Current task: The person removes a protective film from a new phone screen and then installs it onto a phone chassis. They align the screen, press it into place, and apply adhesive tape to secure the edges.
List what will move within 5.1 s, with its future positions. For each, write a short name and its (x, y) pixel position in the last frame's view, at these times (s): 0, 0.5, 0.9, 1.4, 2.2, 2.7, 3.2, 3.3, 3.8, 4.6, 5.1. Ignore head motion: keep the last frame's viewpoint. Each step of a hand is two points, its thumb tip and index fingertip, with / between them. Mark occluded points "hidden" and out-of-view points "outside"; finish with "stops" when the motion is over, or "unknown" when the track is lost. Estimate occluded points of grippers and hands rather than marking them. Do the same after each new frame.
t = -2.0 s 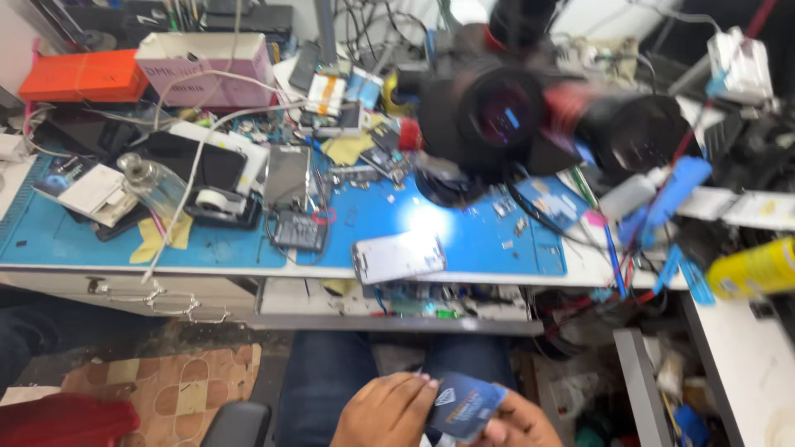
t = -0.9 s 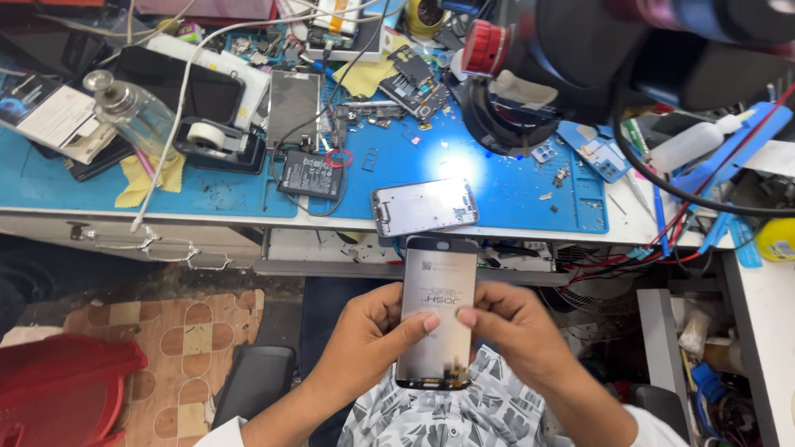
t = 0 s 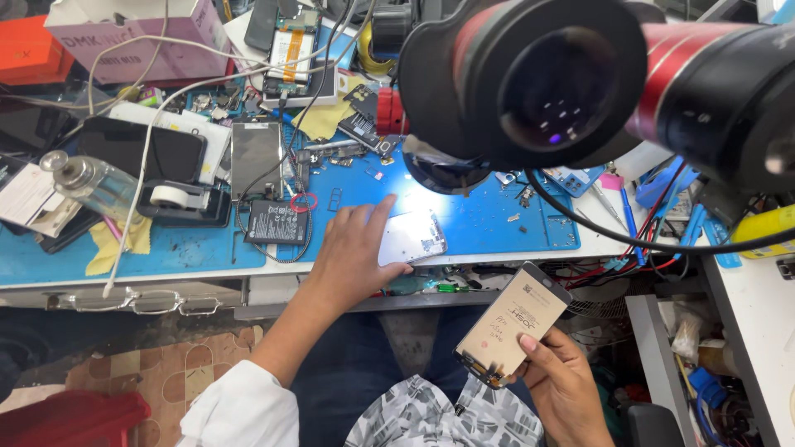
replacement phone screen: (513, 325) (522, 323) (525, 326) (526, 328) (548, 327) (549, 324) (549, 323) (549, 323) (537, 323) (364, 271) (336, 194)
silver phone chassis: (404, 238) (409, 232) (411, 229) (383, 244) (396, 238) (397, 228) (397, 228) (397, 228) (397, 228) (397, 228) (384, 231)
left hand: (409, 273)/(390, 195) (411, 261)/(402, 204) (416, 253)/(401, 206) (381, 211)/(378, 201) (383, 246)/(399, 243) (387, 255)/(412, 262) (393, 251)/(419, 261) (395, 254)/(420, 262) (415, 317)/(420, 270) (357, 314)/(380, 234) (344, 231)/(338, 156)
right hand: (529, 336)/(513, 328) (539, 335)/(522, 326) (542, 337)/(526, 329) (543, 342)/(527, 335) (552, 346)/(543, 332) (551, 342)/(541, 328) (551, 341)/(542, 326) (553, 343)/(544, 327) (540, 343)/(538, 333) (417, 262)/(410, 243) (398, 240)/(393, 218)

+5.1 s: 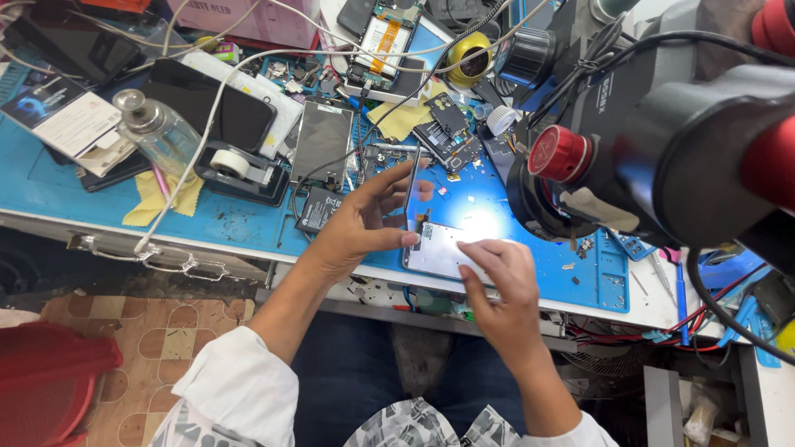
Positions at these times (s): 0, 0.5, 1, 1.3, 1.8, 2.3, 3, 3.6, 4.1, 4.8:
replacement phone screen: (411, 205) (421, 208) (420, 212) (422, 215) (419, 218) (414, 216) (417, 221) (422, 229) (429, 238) (439, 245)
silver phone chassis: (447, 253) (447, 243) (449, 243) (451, 244) (455, 249) (455, 249) (455, 249) (455, 249) (466, 248) (467, 245)
black and red stereo microscope: (671, 149) (671, 149) (671, 149) (671, 149) (671, 149) (699, 141) (670, 145) (616, 177) stops
left hand: (414, 246)/(420, 165) (419, 254)/(430, 175) (418, 258)/(428, 179) (420, 262)/(431, 182) (417, 260)/(424, 181) (412, 259)/(420, 181) (416, 261)/(421, 186) (421, 271)/(434, 193) (421, 276)/(439, 200) (436, 279)/(447, 204)
right hand: (460, 266)/(463, 243) (431, 253)/(431, 228) (433, 252)/(429, 233) (431, 256)/(428, 236) (477, 286)/(490, 253) (470, 208)/(464, 172) (580, 227)/(574, 207) (535, 270)/(531, 246) (431, 297)/(438, 261) (420, 285)/(438, 266)

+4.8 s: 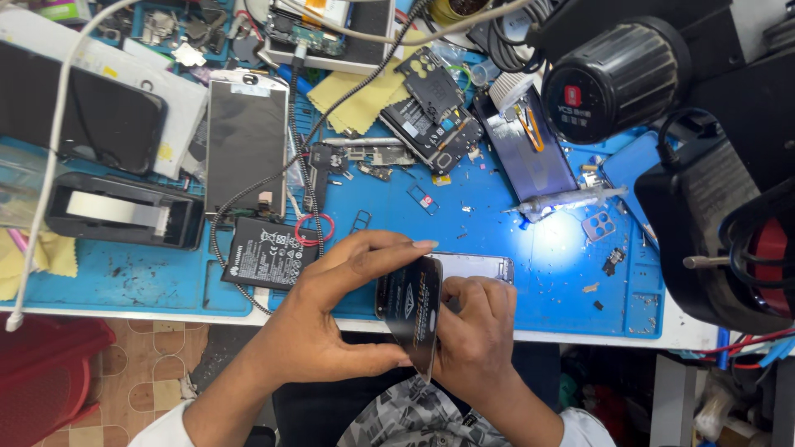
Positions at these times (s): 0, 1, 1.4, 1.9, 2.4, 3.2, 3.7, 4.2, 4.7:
right hand: (397, 328)/(420, 299) (404, 323)/(417, 292) (412, 316)/(418, 288) (403, 321)/(420, 291) (404, 321)/(419, 288) (397, 330)/(420, 291) (405, 328)/(424, 298) (423, 319)/(414, 287) (422, 320)/(417, 291)

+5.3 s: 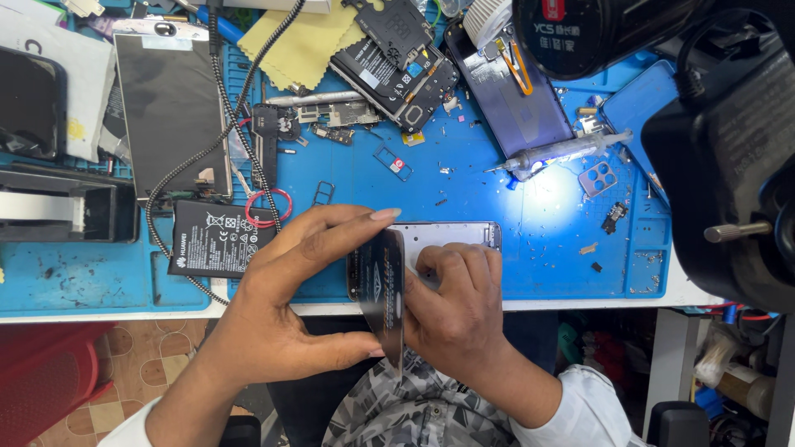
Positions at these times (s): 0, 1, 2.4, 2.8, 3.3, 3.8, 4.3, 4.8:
silver phone chassis: (435, 245) (426, 260) (425, 258) (425, 259) (417, 264) (425, 253) stops
right hand: (408, 289)/(392, 260) (403, 244)/(396, 220) (393, 239)/(392, 224) (384, 237)/(381, 211) (400, 231)/(391, 212) (410, 276)/(400, 234) (409, 280)/(395, 237) (405, 282)/(394, 243)

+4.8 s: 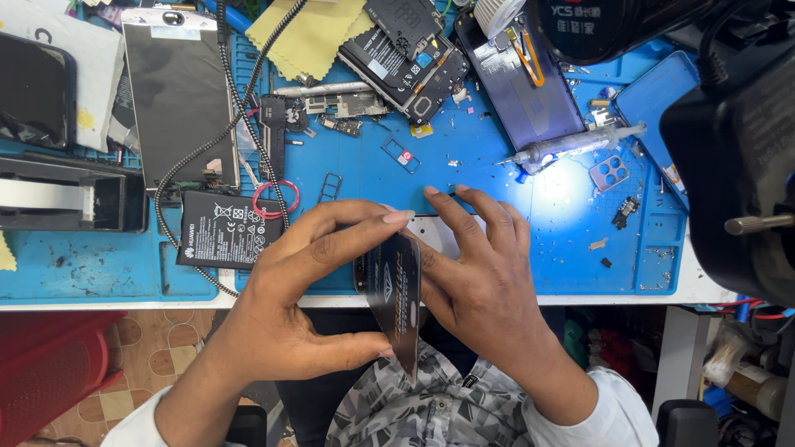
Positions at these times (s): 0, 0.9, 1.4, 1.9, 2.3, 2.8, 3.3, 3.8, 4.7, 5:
replacement phone screen: (396, 299) (397, 302) (397, 303) (399, 301) (399, 300) (398, 300) (371, 291) (250, 222) outside outside
left hand: (391, 354)/(394, 222) (392, 357)/(395, 225) (393, 357)/(398, 224) (395, 356)/(398, 222) (395, 357)/(401, 225) (394, 357)/(400, 224) (373, 350)/(366, 212) (162, 249)/(285, 147) outside/(392, 410) outside
right hand: (411, 274)/(401, 235) (414, 272)/(405, 234) (423, 265)/(410, 228) (412, 270)/(401, 250) (396, 258)/(394, 227) (395, 252)/(396, 222) (445, 238)/(455, 222) (430, 280)/(438, 246) outside outside

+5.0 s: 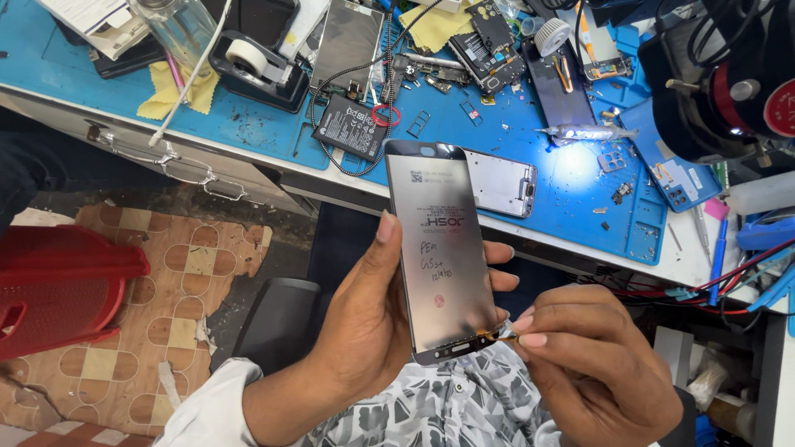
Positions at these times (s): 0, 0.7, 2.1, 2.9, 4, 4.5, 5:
replacement phone screen: (441, 251) (440, 247) (386, 238) (462, 325) (427, 272) (354, 218) (370, 220)
left hand: (378, 213)/(481, 225) (380, 208)/(471, 224) (339, 215)/(411, 209) (441, 293)/(472, 320) (431, 283)/(444, 245) (354, 216)/(370, 183) (368, 218)/(384, 181)
right hand: (512, 339)/(538, 327) (494, 317)/(516, 291) (521, 299)/(527, 279) (488, 290)/(473, 256) (452, 297)/(461, 268) (424, 118)/(431, 110) (334, 15)/outside

